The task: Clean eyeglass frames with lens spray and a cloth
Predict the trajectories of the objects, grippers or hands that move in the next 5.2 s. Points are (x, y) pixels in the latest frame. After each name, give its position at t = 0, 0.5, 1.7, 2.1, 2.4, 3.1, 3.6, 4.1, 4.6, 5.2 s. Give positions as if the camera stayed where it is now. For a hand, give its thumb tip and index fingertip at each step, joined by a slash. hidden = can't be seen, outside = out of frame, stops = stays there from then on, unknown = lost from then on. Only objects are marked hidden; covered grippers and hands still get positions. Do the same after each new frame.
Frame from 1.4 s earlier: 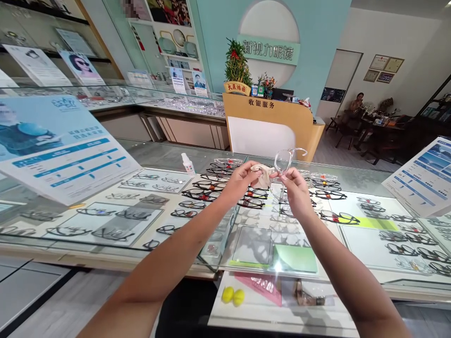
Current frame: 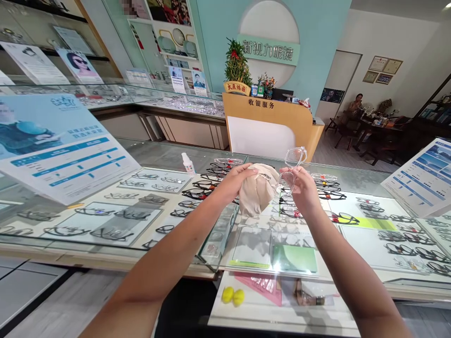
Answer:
clear eyeglass frames: (291, 165) (290, 167) (288, 168) (288, 169) (285, 169) (283, 168) (277, 169) (281, 167) (279, 168) (264, 182)
beige cleaning cloth: (258, 190) (258, 191) (267, 191) (268, 195) (270, 199) (270, 196) (264, 188) (270, 192) (265, 193) (256, 180)
left hand: (262, 170)/(259, 171) (260, 171)/(256, 173) (271, 182)/(266, 186) (275, 182)/(270, 185) (279, 186)/(271, 192) (277, 188)/(276, 186) (273, 179)/(271, 179) (281, 189)/(278, 184) (267, 174)/(271, 183) (248, 151)/(262, 161)
right hand: (290, 168)/(295, 174) (289, 169)/(292, 174) (280, 173)/(285, 179) (277, 176)/(282, 180) (276, 176)/(281, 181) (279, 175)/(279, 178) (273, 178)/(274, 181) (279, 173)/(281, 178) (277, 176)/(277, 180) (268, 184)/(268, 188)

